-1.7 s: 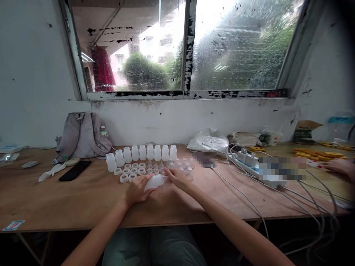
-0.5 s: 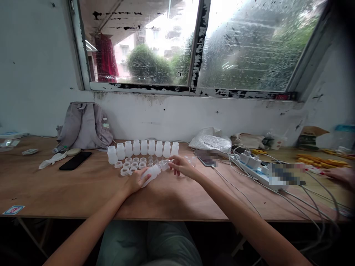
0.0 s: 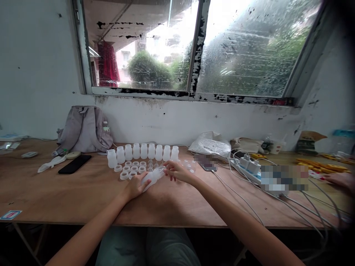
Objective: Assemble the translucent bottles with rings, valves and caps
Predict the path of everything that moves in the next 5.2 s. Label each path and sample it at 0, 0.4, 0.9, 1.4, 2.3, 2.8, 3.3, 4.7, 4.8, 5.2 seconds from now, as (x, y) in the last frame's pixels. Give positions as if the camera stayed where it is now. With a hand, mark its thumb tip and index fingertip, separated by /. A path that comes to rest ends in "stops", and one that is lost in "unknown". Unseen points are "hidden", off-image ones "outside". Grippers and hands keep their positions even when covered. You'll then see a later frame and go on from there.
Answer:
translucent bottle: (152, 178) (152, 177) (152, 178) (151, 178) (101, 161) (107, 157) (105, 159) (107, 162) stops
clear dome cap: (161, 171) (162, 171) (161, 173) (159, 173) (96, 151) (106, 149) stops
white screw ring: hidden hidden hidden hidden (133, 175) (133, 175) (133, 175) (151, 180) stops
left hand: (151, 180)/(152, 175) (151, 180)/(153, 176) (152, 182)/(153, 176) (151, 180)/(153, 174) (107, 161)/(100, 158) (112, 161)/(108, 156) (110, 163)/(98, 154) (157, 184)/(155, 178) (157, 185)/(155, 179) (154, 177)/(153, 178)
right hand: (163, 170)/(163, 168) (164, 169)/(165, 168) (165, 171)/(166, 170) (163, 170)/(163, 169) (156, 174)/(156, 177) (156, 176)/(156, 180) (158, 174)/(157, 177) (162, 178)/(156, 179) (162, 178)/(156, 179) (163, 179)/(156, 175)

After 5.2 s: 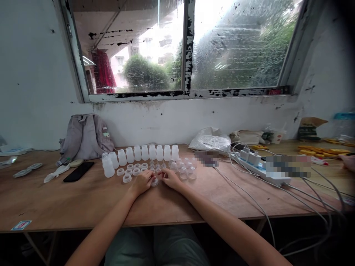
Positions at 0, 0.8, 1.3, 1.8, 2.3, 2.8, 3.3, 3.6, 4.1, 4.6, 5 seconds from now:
translucent bottle: (114, 160) (114, 160) (114, 160) (114, 160) (113, 158) (132, 153) (158, 174) (158, 170) (155, 174) (151, 176) (151, 176)
white screw ring: (155, 181) (160, 172) (161, 172) (162, 172) (163, 171) (164, 170) (164, 163) (165, 163) (162, 167) stops
clear silicone nipple valve: (160, 176) (163, 170) (162, 171) (163, 170) (163, 170) (164, 169) (165, 162) (166, 162) (165, 165) stops
left hand: (156, 177)/(155, 179) (161, 173)/(161, 171) (159, 174)/(160, 172) (161, 175)/(161, 172) (121, 160)/(115, 152) (135, 154)/(134, 152) (159, 171)/(156, 164) (161, 175)/(157, 164) (156, 173)/(156, 167) (152, 170)/(156, 169) (151, 170)/(155, 168)
right hand: (164, 179)/(157, 176) (165, 172)/(164, 169) (164, 173)/(163, 170) (165, 173)/(163, 169) (165, 173)/(158, 170) (164, 170)/(161, 169) (167, 164)/(165, 158) (169, 163)/(167, 158) (166, 164)/(165, 162) stops

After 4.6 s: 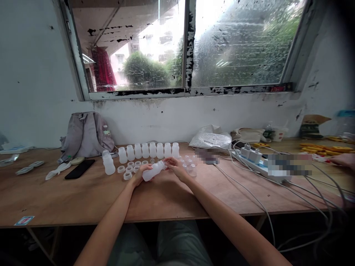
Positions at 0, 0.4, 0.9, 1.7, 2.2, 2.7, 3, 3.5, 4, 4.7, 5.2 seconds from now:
translucent bottle: (152, 172) (152, 172) (152, 172) (152, 174) (152, 173) (157, 172) (159, 171) (161, 170) (160, 170) (164, 171) (164, 171)
white screw ring: (161, 166) (161, 166) (161, 166) (162, 170) (161, 169) (165, 170) (165, 167) (166, 166) (165, 164) (170, 166) (170, 166)
left hand: (152, 167)/(156, 166) (151, 167)/(156, 166) (152, 167)/(156, 166) (153, 169)/(158, 169) (153, 168)/(157, 168) (161, 174)/(161, 167) (161, 171)/(161, 166) (166, 174)/(164, 165) (163, 172)/(162, 166) (165, 175)/(164, 165) (165, 175)/(164, 165)
right hand: (165, 163)/(165, 162) (166, 164)/(165, 161) (165, 163)/(165, 160) (166, 162)/(171, 170) (166, 161)/(172, 170) (165, 163)/(168, 172) (165, 162)/(165, 166) (166, 161)/(168, 164) (178, 167)/(184, 166) (175, 153)/(184, 160) (175, 155)/(183, 161)

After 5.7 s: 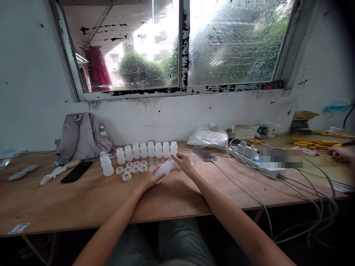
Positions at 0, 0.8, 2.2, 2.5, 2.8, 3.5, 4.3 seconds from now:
translucent bottle: (164, 170) (162, 167) (157, 164) (127, 148) (115, 158) stops
clear dome cap: (171, 163) (162, 156) (156, 154) (125, 137) (114, 147) (114, 151) (113, 150)
white screw ring: (169, 165) (162, 159) (157, 157) (125, 140) hidden hidden hidden
right hand: (172, 155)/(180, 161) (163, 167)/(162, 165) (159, 174)/(157, 168) (159, 173)/(157, 169) stops

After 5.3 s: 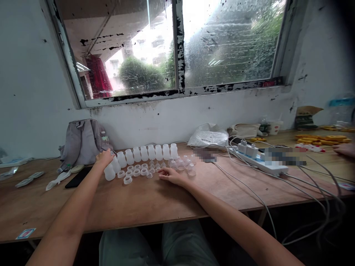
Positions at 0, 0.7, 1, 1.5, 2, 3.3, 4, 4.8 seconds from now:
white screw ring: (128, 180) (128, 180) (128, 180) (128, 180) (128, 180) (142, 171) (147, 176) (158, 171)
clear silicone nipple valve: hidden hidden hidden hidden hidden (155, 176) (155, 174) (159, 171)
left hand: (115, 154)/(110, 153) (116, 155)/(110, 151) (116, 159)/(109, 153) (118, 158)/(110, 152) (120, 156)/(111, 146) (146, 173)/(145, 170) (150, 175)/(150, 172) (156, 165)/(159, 166)
right hand: (159, 176)/(157, 174) (159, 176)/(158, 173) (159, 177)/(157, 174) (159, 177)/(158, 174) (159, 177)/(158, 174) (154, 181)/(148, 181) (159, 174)/(154, 173) (161, 170)/(160, 168)

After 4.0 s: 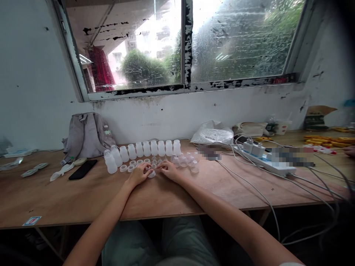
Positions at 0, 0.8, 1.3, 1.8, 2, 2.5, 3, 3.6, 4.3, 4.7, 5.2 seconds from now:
translucent bottle: (124, 154) (124, 154) (124, 154) (124, 154) (124, 154) (124, 154) (124, 154) (124, 154) (124, 152) (125, 153) (160, 170)
white screw ring: (150, 171) (161, 167) (159, 165) (159, 165) (159, 165) (161, 165) (161, 165) (157, 165) (162, 164) (163, 164) (166, 160)
clear silicone nipple valve: (158, 169) (162, 166) (161, 166) (160, 166) (160, 166) (162, 165) (162, 165) (158, 164) (163, 164) (163, 163) (167, 159)
left hand: (152, 170)/(153, 167) (159, 160)/(162, 161) (163, 166)/(163, 163) (162, 166)/(163, 163) (160, 168)/(164, 163) (159, 163)/(161, 161) (159, 162)/(159, 161) (154, 160)/(154, 160) (130, 152)/(124, 146) (130, 151)/(130, 151) (159, 162)/(158, 158)
right hand: (162, 170)/(157, 168) (164, 166)/(163, 164) (164, 166)/(163, 164) (164, 166)/(163, 164) (164, 166)/(163, 163) (165, 166)/(161, 161) (164, 166)/(160, 162) (164, 166)/(158, 162) (160, 164)/(159, 164) (161, 163)/(160, 164) (167, 157)/(166, 157)

